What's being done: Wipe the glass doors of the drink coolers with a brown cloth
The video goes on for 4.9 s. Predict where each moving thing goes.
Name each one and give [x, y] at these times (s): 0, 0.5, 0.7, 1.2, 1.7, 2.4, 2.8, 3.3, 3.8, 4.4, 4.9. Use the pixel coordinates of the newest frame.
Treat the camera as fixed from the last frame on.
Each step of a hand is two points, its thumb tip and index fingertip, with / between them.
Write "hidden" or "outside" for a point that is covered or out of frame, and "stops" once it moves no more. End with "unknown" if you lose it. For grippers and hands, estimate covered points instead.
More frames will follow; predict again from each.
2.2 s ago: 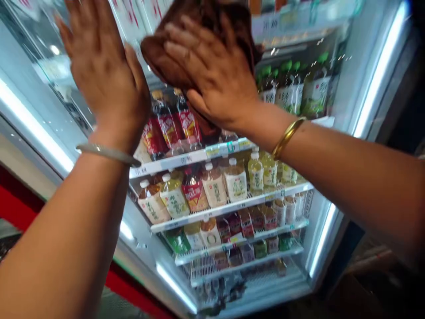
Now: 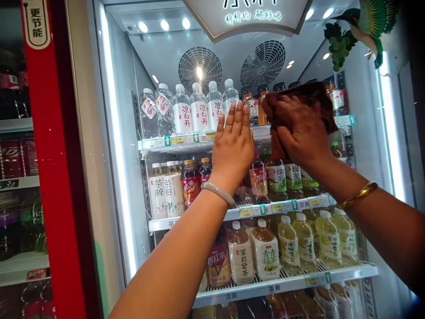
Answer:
brown cloth: [299, 113] [292, 126] [297, 112] [307, 122] [318, 118] [321, 119] [331, 119] [369, 100] [384, 110] [381, 149] [385, 162]
left hand: [247, 134]/[247, 107] [250, 135]/[246, 108] [249, 135]/[247, 108] [251, 136]/[257, 107] [285, 127]/[287, 100] [290, 130]/[292, 102] [300, 130]/[300, 104] [324, 133]/[327, 106] [328, 133]/[329, 107] [354, 150]/[355, 125] [353, 162]/[360, 135]
right hand: [273, 132]/[271, 108] [270, 139]/[267, 113] [277, 137]/[269, 113] [276, 136]/[275, 112] [300, 132]/[294, 107] [304, 132]/[297, 110] [312, 133]/[306, 108] [345, 115]/[341, 91] [355, 115]/[358, 91] [363, 150]/[364, 126] [368, 167]/[364, 146]

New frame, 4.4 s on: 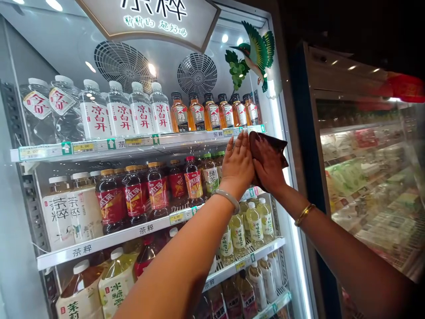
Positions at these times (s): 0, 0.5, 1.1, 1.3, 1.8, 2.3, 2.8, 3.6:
brown cloth: [268, 154] [270, 164] [281, 171] [271, 173] [270, 172] [236, 180] [210, 210] [177, 215]
left hand: [249, 156]/[250, 136] [250, 166]/[252, 144] [253, 170]/[255, 150] [251, 174]/[255, 153] [241, 183]/[246, 164] [216, 194]/[220, 170] [189, 211]/[189, 187] [153, 238]/[153, 212]
right hand: [258, 155]/[258, 137] [262, 168]/[260, 152] [274, 173]/[279, 156] [262, 180]/[263, 163] [260, 178]/[263, 159] [232, 190]/[232, 169] [208, 219]/[205, 198] [173, 232]/[173, 211]

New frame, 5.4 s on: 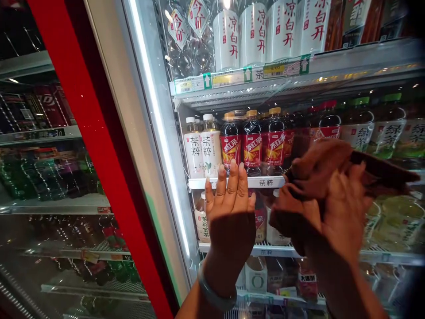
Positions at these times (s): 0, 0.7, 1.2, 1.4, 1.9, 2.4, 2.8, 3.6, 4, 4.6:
brown cloth: hidden [275, 219] [274, 218] [263, 194] [221, 202] [189, 219] [199, 240] [267, 246] [300, 252] [292, 264]
left hand: [244, 197]/[243, 168] [212, 201]/[201, 173] [211, 205]/[201, 179] [210, 207]/[199, 179] [194, 221]/[191, 191] [148, 233]/[142, 201] [169, 248]/[160, 222] [219, 267]/[219, 247] [218, 263]/[217, 243] [264, 274]/[268, 250]

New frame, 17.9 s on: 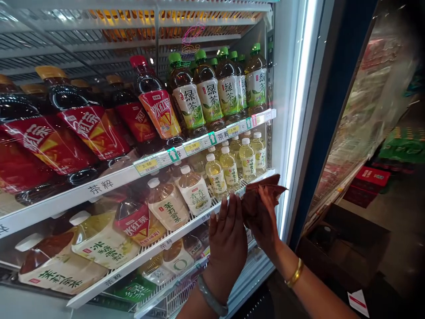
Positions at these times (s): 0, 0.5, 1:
left hand: [238, 226]/[241, 204] [230, 231]/[231, 208] [219, 233]/[217, 214]

